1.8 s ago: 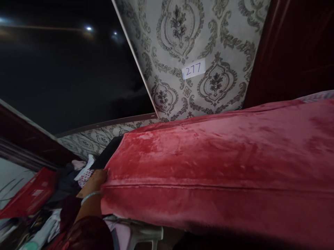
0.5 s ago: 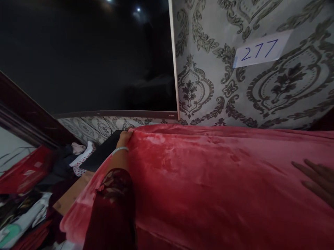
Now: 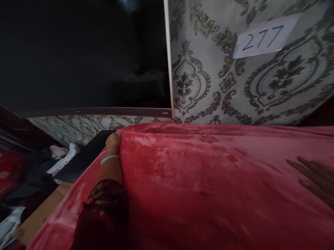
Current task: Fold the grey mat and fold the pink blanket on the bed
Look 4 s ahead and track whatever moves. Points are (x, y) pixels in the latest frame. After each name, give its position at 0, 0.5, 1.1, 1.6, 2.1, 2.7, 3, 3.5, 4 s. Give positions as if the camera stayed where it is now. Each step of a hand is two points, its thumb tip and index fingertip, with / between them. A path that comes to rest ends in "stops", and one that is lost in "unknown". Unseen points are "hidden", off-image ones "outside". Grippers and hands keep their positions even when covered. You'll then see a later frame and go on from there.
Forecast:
pink plush blanket: (256, 191) (250, 186) stops
left hand: (120, 134)/(117, 137) (150, 137)/(145, 129) (190, 159)/(186, 145) (231, 159)/(225, 147) (282, 185)/(277, 166) (272, 179)/(266, 162) (274, 181)/(271, 165) (278, 185)/(274, 166) (263, 149)/(254, 135)

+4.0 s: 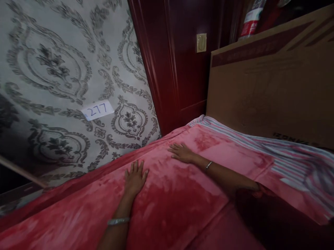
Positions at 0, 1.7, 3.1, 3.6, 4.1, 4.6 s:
left hand: (146, 170)/(142, 162) (143, 168)/(138, 162) (142, 168)/(138, 161) (141, 167)/(137, 160) (140, 167)/(137, 160) (142, 162)/(137, 157)
right hand: (171, 156)/(168, 149) (197, 132)/(197, 128) unknown

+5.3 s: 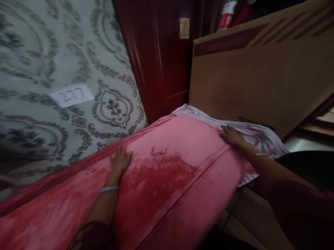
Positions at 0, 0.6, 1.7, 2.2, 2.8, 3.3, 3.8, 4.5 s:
left hand: (129, 150)/(123, 146) (101, 211)/(94, 196) (101, 218)/(92, 204) (102, 216)/(93, 203) outside outside outside outside

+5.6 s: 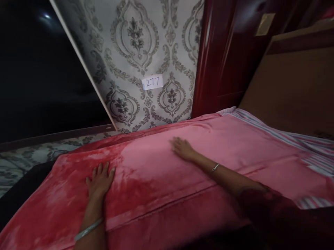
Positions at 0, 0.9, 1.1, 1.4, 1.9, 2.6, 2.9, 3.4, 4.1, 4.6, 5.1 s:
left hand: (112, 168)/(107, 163) (130, 153)/(127, 151) (167, 137)/(164, 133) (180, 136)/(177, 131) (180, 138)/(177, 132) (180, 136)/(177, 130) (181, 134)/(177, 129) (175, 162)/(172, 151) (171, 169)/(166, 157) (153, 171)/(149, 163) (137, 179)/(130, 169)
right hand: (173, 149)/(171, 141) (215, 133)/(213, 128) (200, 133)/(198, 126) (207, 127)/(203, 123) (226, 117)/(225, 115) (248, 131)/(245, 127) (249, 136)/(247, 130) (246, 146)/(241, 139) (191, 155)/(185, 147) (183, 160)/(178, 153) (184, 161)/(180, 153)

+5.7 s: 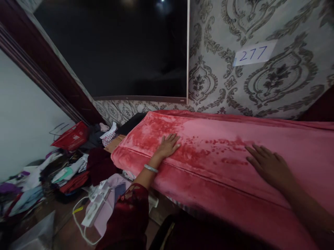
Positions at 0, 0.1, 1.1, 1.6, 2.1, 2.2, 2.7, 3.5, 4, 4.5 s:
left hand: (178, 144)/(178, 136) (172, 141)/(172, 134) (145, 134)/(142, 129) (145, 132)/(142, 128) (144, 133)/(142, 129) (144, 133)/(142, 129) (150, 126)/(147, 123) (144, 125)/(144, 123) (143, 127)/(143, 124) (139, 125)/(141, 124)
right hand: (249, 158)/(244, 146) (249, 159)/(243, 146) (172, 148)/(175, 137) (236, 148)/(241, 139) (239, 140)/(241, 134) (258, 139)/(262, 137) (165, 142)/(163, 133) (166, 131)/(164, 125) (170, 122)/(169, 118) (145, 133)/(142, 129)

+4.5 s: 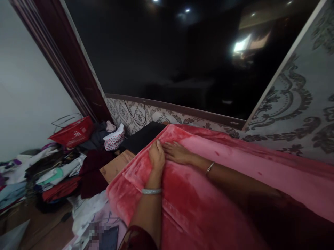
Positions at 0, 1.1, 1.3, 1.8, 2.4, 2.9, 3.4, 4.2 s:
left hand: (157, 142)/(160, 140) (158, 143)/(162, 141) (148, 144)/(153, 141) (141, 181)/(139, 168) (139, 183)/(137, 167) (139, 180)/(138, 166) (172, 187)/(169, 168) (184, 194)/(183, 175)
right hand: (164, 157)/(159, 148) (191, 192)/(181, 175) (197, 198)/(186, 179) (153, 193)/(143, 178) (173, 148)/(171, 140) (190, 175)/(185, 161) (207, 249)/(191, 211) outside/(276, 215)

